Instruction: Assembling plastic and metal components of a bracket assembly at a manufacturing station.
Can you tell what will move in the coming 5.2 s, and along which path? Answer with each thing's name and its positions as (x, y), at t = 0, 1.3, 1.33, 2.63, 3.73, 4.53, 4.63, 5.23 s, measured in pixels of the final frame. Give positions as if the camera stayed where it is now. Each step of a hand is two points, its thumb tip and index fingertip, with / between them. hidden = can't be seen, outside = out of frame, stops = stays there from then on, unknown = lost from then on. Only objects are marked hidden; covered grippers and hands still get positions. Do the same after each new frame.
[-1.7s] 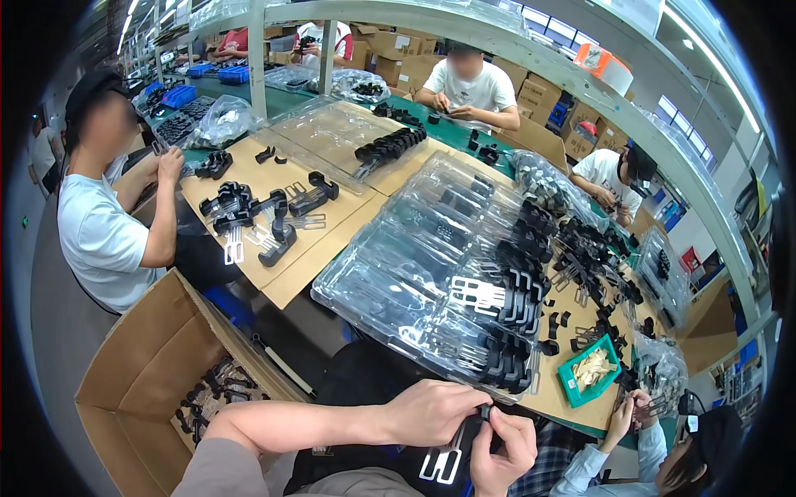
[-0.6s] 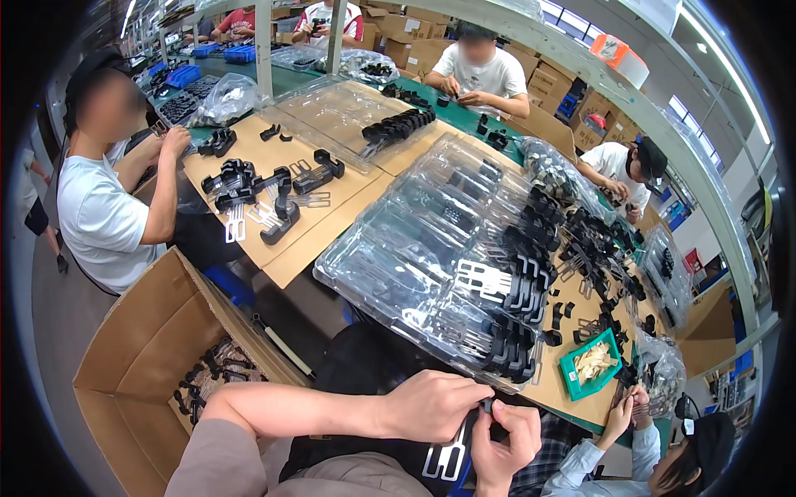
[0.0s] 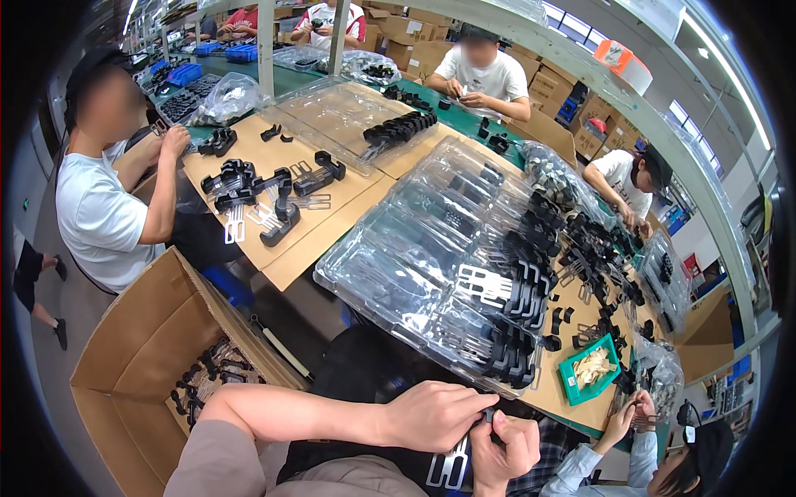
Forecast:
black plastic bracket with slotted metal plate: (463, 445) (464, 433) (463, 431) (476, 426) (480, 441) (482, 450) (480, 451) (521, 444)
left hand: (471, 414)/(494, 396) (475, 405)/(498, 390) (476, 404)/(497, 392) (469, 414)/(489, 400) (466, 424)/(491, 402) (461, 440)/(490, 422) (461, 437)/(489, 425) (500, 417)/(531, 411)
right hand: (487, 424)/(494, 421) (487, 429)/(506, 404) (488, 426)/(508, 400) (486, 421)/(492, 398) (482, 429)/(496, 404) (489, 449)/(507, 435) (484, 453)/(502, 438) (517, 442)/(539, 429)

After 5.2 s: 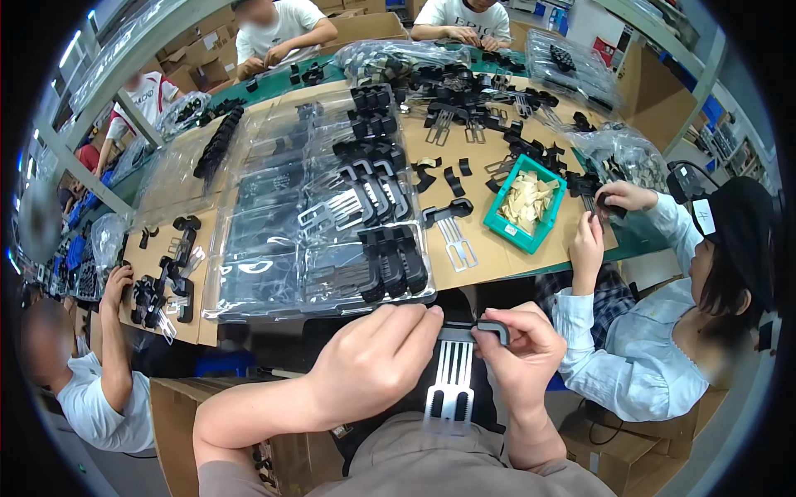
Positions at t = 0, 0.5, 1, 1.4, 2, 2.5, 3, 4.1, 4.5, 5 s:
black plastic bracket with slotted metal plate: (455, 352) (476, 266) (463, 234) (455, 213) stops
left hand: (414, 334)/(437, 312) (451, 234)/(448, 234) (464, 217)/(462, 219) (425, 327)/(429, 314) (317, 464)/(321, 440) (308, 478)/(301, 449) (305, 474)/(297, 447) (299, 474)/(290, 449) (292, 473)/(285, 451) (289, 468)/(283, 447)
right hand: (475, 339)/(484, 314) (521, 313)/(546, 279) (473, 358)/(474, 340) (450, 360)/(445, 351) (410, 355)/(408, 357) (411, 378)/(415, 374) (405, 389)/(409, 386) (393, 373)/(398, 373) (444, 359)/(442, 357) (441, 360)/(438, 357)

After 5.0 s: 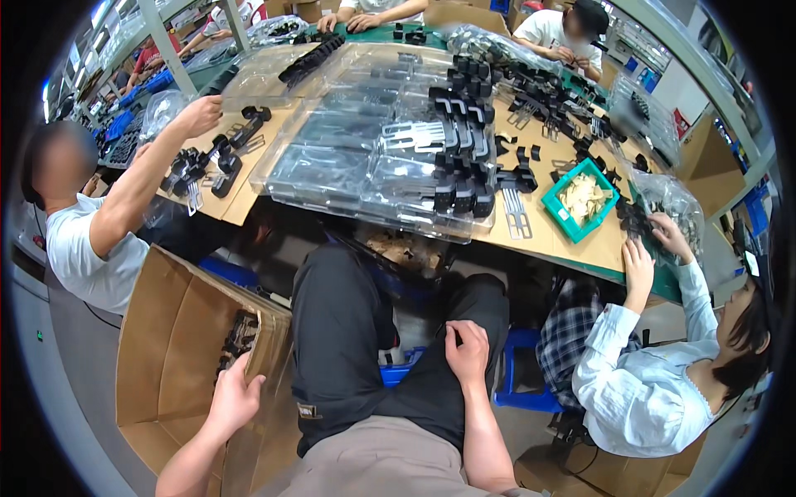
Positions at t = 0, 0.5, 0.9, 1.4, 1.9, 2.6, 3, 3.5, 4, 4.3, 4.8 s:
left hand: (255, 383)/(259, 358) (257, 385)/(261, 363) (260, 386)/(264, 363) (266, 391)/(266, 364) (268, 392)/(267, 364) (246, 356)/(236, 338) (280, 309)/(281, 292) (322, 105)/(329, 92) (352, 88)/(350, 86) (356, 98)/(355, 99) (370, 95)/(375, 90)
right hand: (452, 331)/(450, 327) (448, 333)/(446, 329) (438, 337)/(436, 333) (465, 324)/(464, 314) (448, 339)/(446, 330) (430, 337)/(429, 331) (429, 337)/(428, 331) (450, 307)/(454, 295) (458, 308)/(462, 299) stops

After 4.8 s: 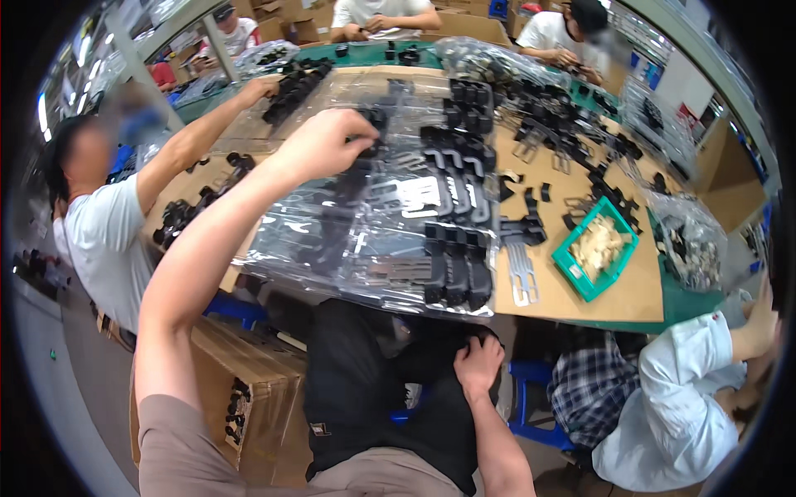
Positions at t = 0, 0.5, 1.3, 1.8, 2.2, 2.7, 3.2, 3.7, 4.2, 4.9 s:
small black adhesive pad: hidden hidden hidden hidden hidden hidden hidden (439, 391) (439, 399) (453, 377)
left hand: (352, 143)/(358, 135) (520, 193)/(524, 198) (526, 245)/(530, 231) (542, 208)/(543, 204) (547, 192)/(546, 189) (546, 158)/(549, 154) (426, 402)/(438, 397) (414, 405)/(427, 402) (424, 398)/(436, 395) (425, 387)/(440, 383)
right hand: (465, 350)/(470, 342) (467, 348)/(471, 340) (466, 349)/(473, 341) (466, 348)/(472, 341) (467, 347)/(474, 341) (469, 347)/(475, 339) (457, 377)/(455, 369) (437, 401)/(438, 389) (440, 403)/(449, 398) (446, 386)/(456, 373)

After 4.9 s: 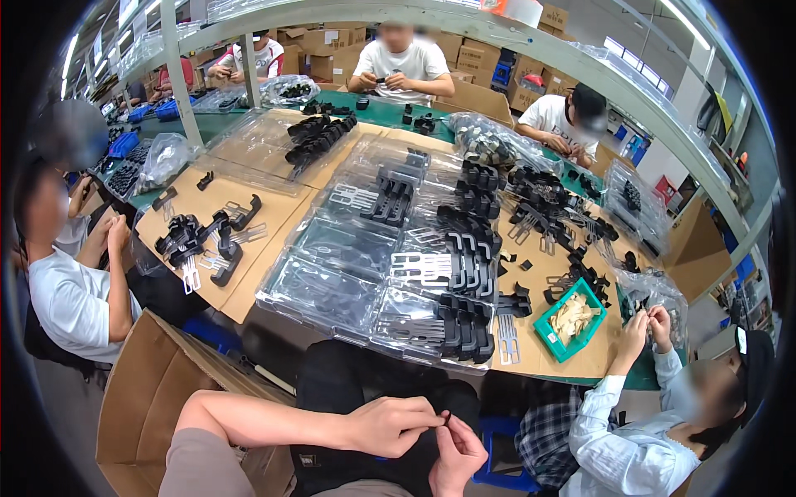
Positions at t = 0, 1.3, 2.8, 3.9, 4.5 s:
small black adhesive pad: (445, 420) (434, 390) (429, 384) hidden (436, 384)
left hand: (422, 428)/(436, 424) (415, 397)/(424, 393) (415, 392)/(422, 387) (391, 387)/(398, 381) (422, 397)/(428, 399)
right hand: (437, 428)/(446, 418) (429, 408)/(433, 393) (431, 398)/(429, 383) (404, 398)/(412, 386) (437, 407)/(438, 387)

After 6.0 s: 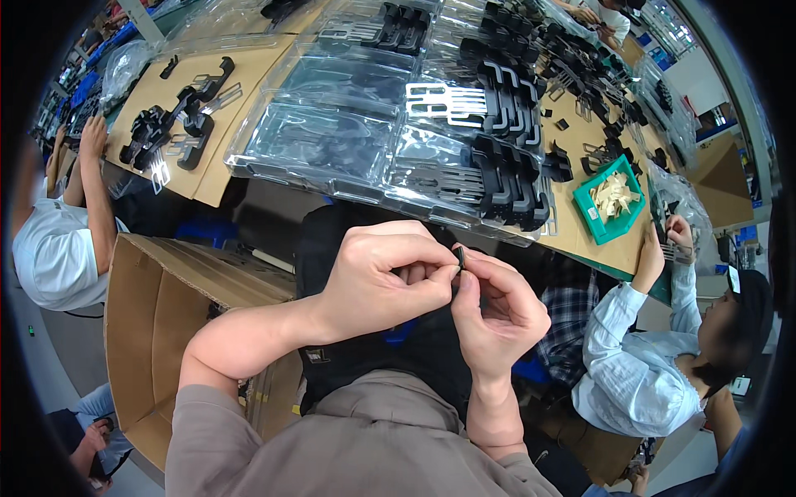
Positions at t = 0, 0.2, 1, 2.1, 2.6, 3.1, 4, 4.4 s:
small black adhesive pad: (459, 258) (459, 262) (446, 275) (503, 264) (454, 294) (460, 316) (483, 315) (489, 308)
black bracket with metal prongs: hidden hidden hidden hidden hidden hidden (570, 74) (640, 63)
right hand: (459, 281)/(470, 263) (458, 279)/(466, 262) (644, 235)/(645, 230) (486, 286)/(509, 239) (445, 315)/(472, 292) (603, 96)/(596, 83) (573, 74)/(579, 72) (631, 63)/(649, 56)

